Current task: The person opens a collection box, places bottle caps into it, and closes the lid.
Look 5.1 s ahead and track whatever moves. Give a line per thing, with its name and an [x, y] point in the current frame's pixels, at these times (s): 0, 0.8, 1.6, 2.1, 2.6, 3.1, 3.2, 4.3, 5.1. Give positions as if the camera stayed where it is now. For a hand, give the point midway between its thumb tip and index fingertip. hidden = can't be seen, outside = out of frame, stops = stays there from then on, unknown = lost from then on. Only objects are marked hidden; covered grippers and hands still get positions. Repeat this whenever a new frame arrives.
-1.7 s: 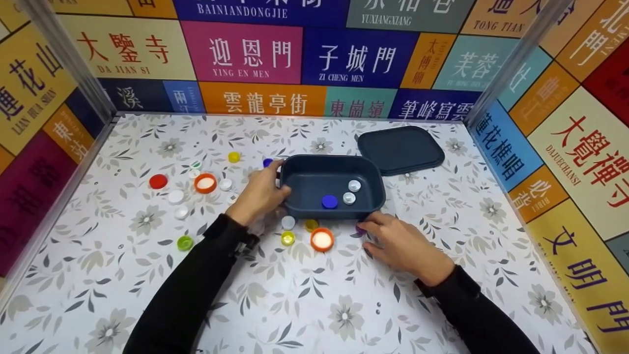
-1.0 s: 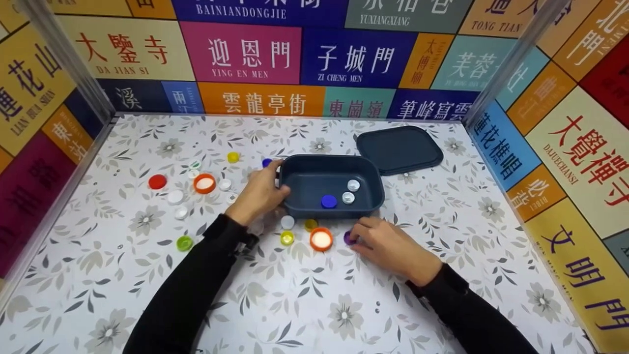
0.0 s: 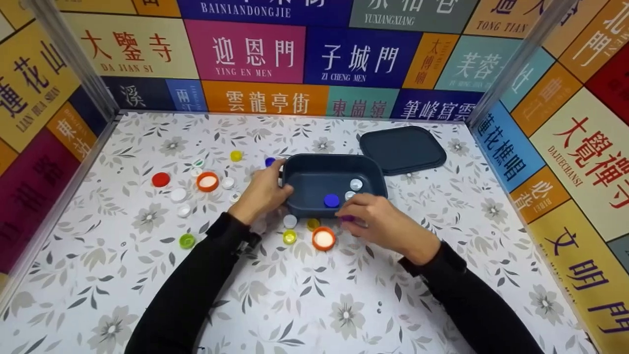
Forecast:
purple bottle cap: [347, 218] [340, 179] [338, 183] [339, 183] stops
right hand: [347, 217] [344, 180] [343, 183] [341, 180] [337, 173] [331, 189] [330, 194] [321, 241] [320, 241]

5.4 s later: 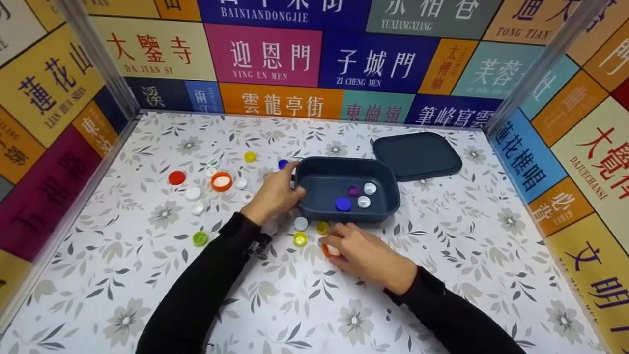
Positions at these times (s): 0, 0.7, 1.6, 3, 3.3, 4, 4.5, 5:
large orange cap with white lining: [331, 251] [333, 249] [343, 191] [326, 191] stops
right hand: [330, 246] [331, 244] [339, 190] [329, 188] [329, 186] [335, 170] [332, 187] [329, 237]

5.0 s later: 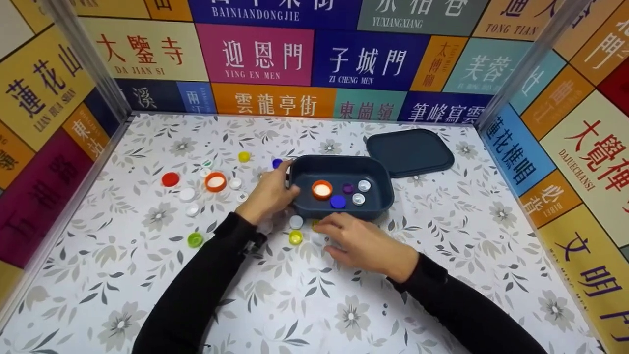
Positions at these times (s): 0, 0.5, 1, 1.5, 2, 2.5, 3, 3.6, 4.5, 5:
translucent yellow bottle cap: [316, 225] [317, 227] [318, 233] [319, 240] [320, 246] [332, 224] [363, 185] hidden hidden [370, 198]
right hand: [325, 235] [322, 241] [324, 248] [315, 249] [326, 247] [333, 224] [363, 187] [368, 189] [349, 189] [324, 215]

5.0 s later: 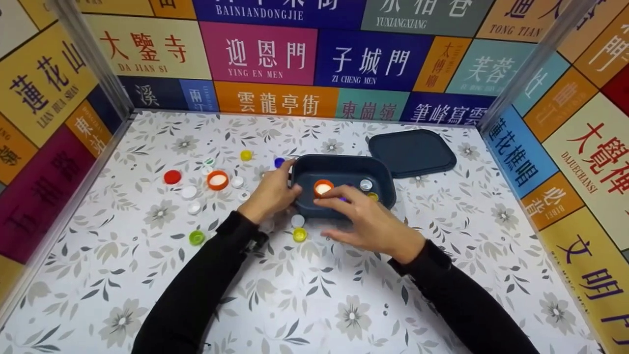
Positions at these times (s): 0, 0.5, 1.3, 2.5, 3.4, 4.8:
translucent yellow bottle cap: [300, 234] [300, 234] [300, 245] [339, 175] [337, 177] hidden
right hand: [326, 214] [307, 239] [305, 242] [340, 175] [340, 173] [334, 189]

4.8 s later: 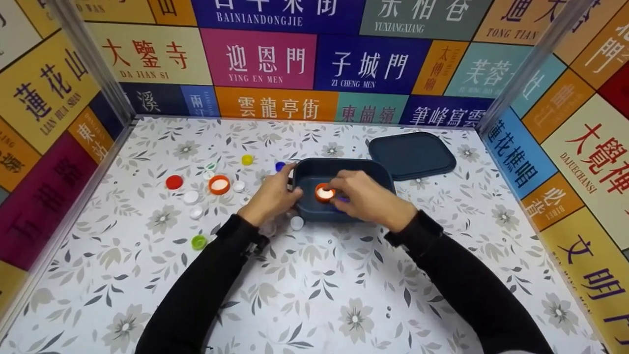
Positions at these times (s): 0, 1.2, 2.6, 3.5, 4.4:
white bottle cap: [297, 223] hidden [321, 249] [351, 188] [354, 195]
right hand: [336, 192] [312, 244] [322, 249] [352, 187] [358, 186]

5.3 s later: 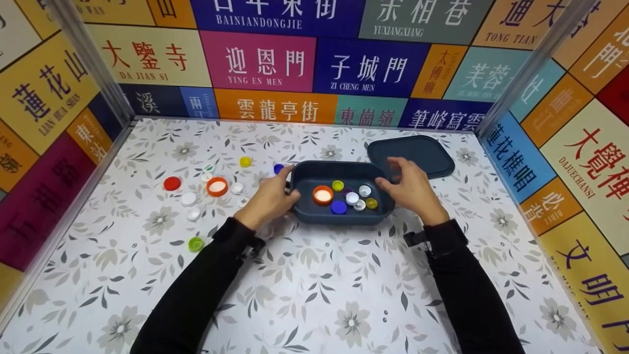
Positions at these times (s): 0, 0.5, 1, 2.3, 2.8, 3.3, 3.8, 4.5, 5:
dark blue bottle cap: [278, 168] [278, 168] [278, 168] hidden [282, 174] [277, 172] [308, 186] hidden hidden
left hand: [302, 173] [302, 173] [299, 170] [295, 172] [290, 174] [291, 170] [320, 185] [333, 199] [329, 191]
right hand: [388, 165] [388, 179] stops

